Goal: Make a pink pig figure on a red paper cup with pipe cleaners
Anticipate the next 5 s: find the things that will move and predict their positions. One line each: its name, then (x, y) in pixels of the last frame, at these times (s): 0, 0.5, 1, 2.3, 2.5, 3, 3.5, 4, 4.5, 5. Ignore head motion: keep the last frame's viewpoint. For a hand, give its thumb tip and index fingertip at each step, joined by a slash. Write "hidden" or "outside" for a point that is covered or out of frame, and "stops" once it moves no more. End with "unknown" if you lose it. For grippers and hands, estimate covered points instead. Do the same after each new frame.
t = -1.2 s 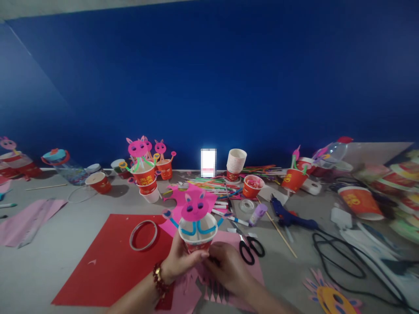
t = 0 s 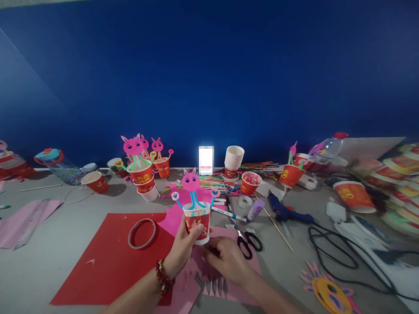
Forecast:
red paper cup with pink pig figure and blue arms: (197, 220) (190, 214) (196, 219) (218, 246) (218, 245) (213, 233) (212, 219) (216, 215) (211, 218) (208, 213)
left hand: (202, 223)/(200, 216) (193, 213)/(193, 210) (199, 222)/(199, 216) (219, 267)/(223, 234) (220, 263)/(222, 230) (214, 249)/(214, 225) (203, 229)/(206, 215) (211, 234)/(212, 218) (211, 233)/(207, 212) (209, 226)/(204, 207)
right hand: (206, 252)/(204, 260) (204, 261)/(208, 270) (205, 252)/(207, 263) (230, 223)/(224, 223) (229, 222)/(226, 220) (238, 208)/(222, 213) (215, 231)/(214, 214) (219, 226)/(219, 209) (216, 233)/(215, 213) (225, 224)/(225, 212)

